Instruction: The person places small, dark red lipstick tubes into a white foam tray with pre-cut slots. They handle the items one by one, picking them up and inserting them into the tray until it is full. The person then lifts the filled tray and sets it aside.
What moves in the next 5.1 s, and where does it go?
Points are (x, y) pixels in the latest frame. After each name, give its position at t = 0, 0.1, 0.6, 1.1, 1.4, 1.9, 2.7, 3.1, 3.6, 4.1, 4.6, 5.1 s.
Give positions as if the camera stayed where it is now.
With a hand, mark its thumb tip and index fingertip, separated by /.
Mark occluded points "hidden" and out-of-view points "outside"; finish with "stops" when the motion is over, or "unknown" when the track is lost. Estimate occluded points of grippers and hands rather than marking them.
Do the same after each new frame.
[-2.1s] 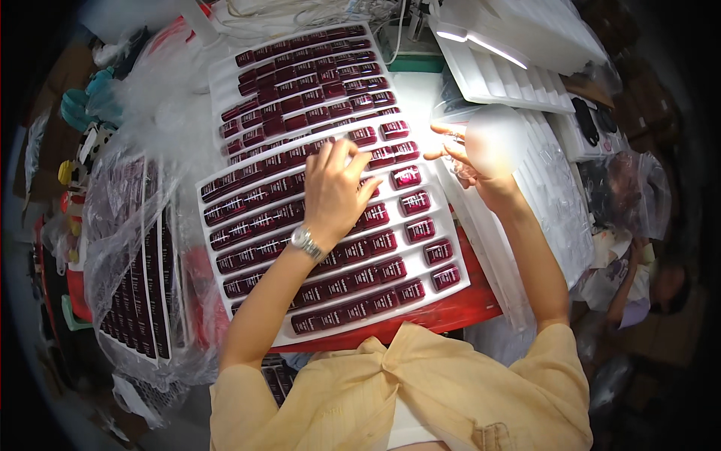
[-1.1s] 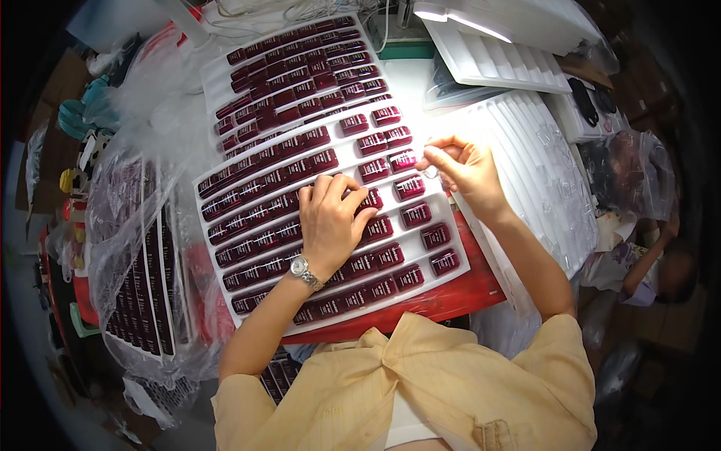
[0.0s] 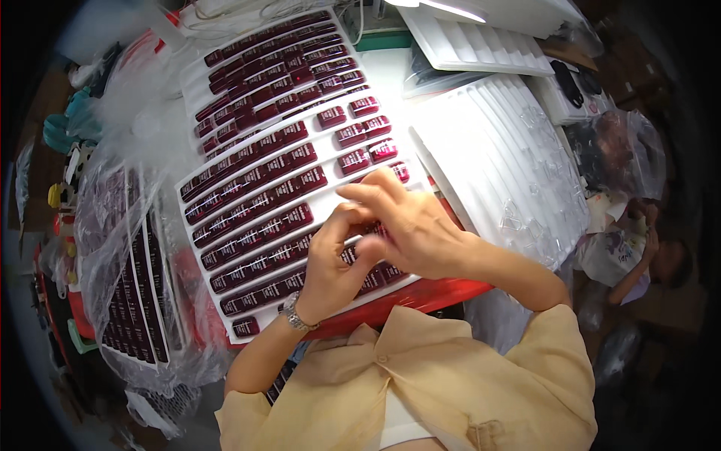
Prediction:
dark red lipstick tube: (370, 231) (361, 217) (344, 196) stops
dark red lipstick tube: (313, 177) (313, 177) (315, 180) (332, 175) (329, 178) (335, 170) stops
dark red lipstick tube: (304, 153) (304, 153) (304, 153) (304, 153) (304, 153) (314, 160) (331, 173) (328, 145) stops
dark red lipstick tube: (295, 132) (295, 132) (295, 132) (295, 132) (295, 132) (295, 132) (295, 132) (310, 125) (326, 118) (320, 120) stops
dark red lipstick tube: hidden hidden hidden hidden hidden hidden hidden hidden hidden hidden (286, 138) (333, 162)
left hand: (382, 242)/(369, 214) (364, 230)/(353, 205) (337, 192)/(326, 171) (337, 187)/(325, 165) (346, 184)/(326, 164) (322, 168)/(310, 149) (334, 185)/(330, 162) (332, 153)/(322, 139) (321, 131)/(312, 118) (329, 127)/(318, 114) (293, 152)/(284, 134) (342, 185)/(337, 157)
right hand: (364, 230)/(355, 186) (415, 182)/(412, 145) (523, 117)/(529, 108) (405, 95)/(396, 116) (329, 156)/(322, 145) (379, 124)/(378, 121) (348, 162)/(357, 164) (408, 100)/(390, 99) (334, 95)/(330, 82) (456, 151)/(469, 132) (432, 91)/(426, 93) (344, 143)/(361, 144)

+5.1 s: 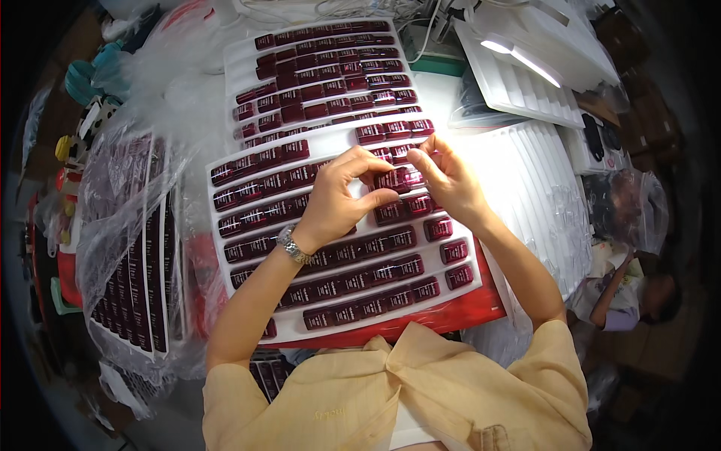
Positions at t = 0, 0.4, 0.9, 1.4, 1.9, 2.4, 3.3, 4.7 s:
dark red lipstick tube: (389, 178) (330, 138) (387, 165) (361, 168) (344, 139) stops
dark red lipstick tube: hidden hidden hidden hidden (328, 170) (362, 170) (347, 164) (347, 164)
dark red lipstick tube: hidden hidden hidden hidden (335, 196) (337, 193) (340, 187) (355, 190)
left hand: (393, 203)/(393, 174) (342, 150)/(334, 133) (379, 175)/(379, 151) (353, 176)/(354, 157) (330, 175)/(326, 157) (359, 190)/(350, 168) (340, 203)/(332, 181) (343, 231)/(337, 208)
right hand: (402, 162)/(415, 166) (477, 184)/(473, 160) (451, 156)/(444, 127) (395, 168)/(392, 135) (396, 143)/(396, 138) (456, 182)/(469, 158) (472, 136)/(459, 135) (389, 243)/(390, 212)

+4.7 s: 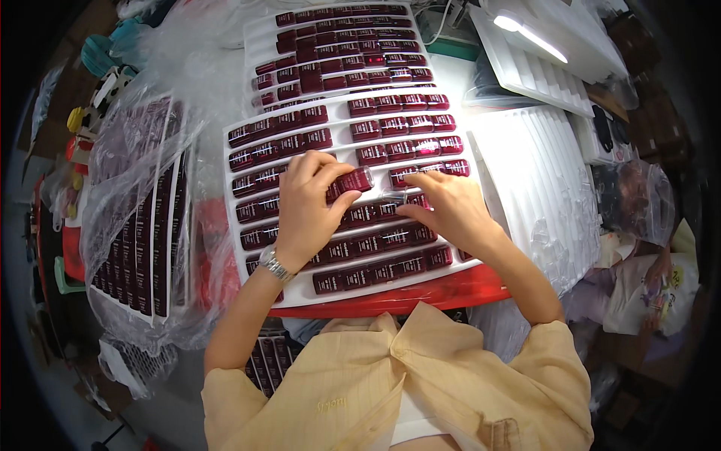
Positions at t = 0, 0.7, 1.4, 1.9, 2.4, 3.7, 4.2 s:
dark red lipstick tube: (353, 183) (376, 182) stops
dark red lipstick tube: hidden hidden (349, 167) (345, 188) stops
dark red lipstick tube: (318, 139) (318, 139) (318, 139) (318, 139) (313, 136) (337, 135) (337, 135)
left hand: (357, 194)/(352, 170) (358, 233)/(358, 205) (344, 188)/(340, 163) (330, 174)/(323, 155) (313, 148)/(308, 128) (373, 163)/(381, 146) (328, 119)/(321, 106)
right hand: (402, 208)/(404, 178) (373, 205)/(390, 224) (382, 160)/(389, 148) (526, 240)/(534, 212) (472, 139)/(456, 133) (374, 160)/(366, 126) (533, 270)/(552, 240)

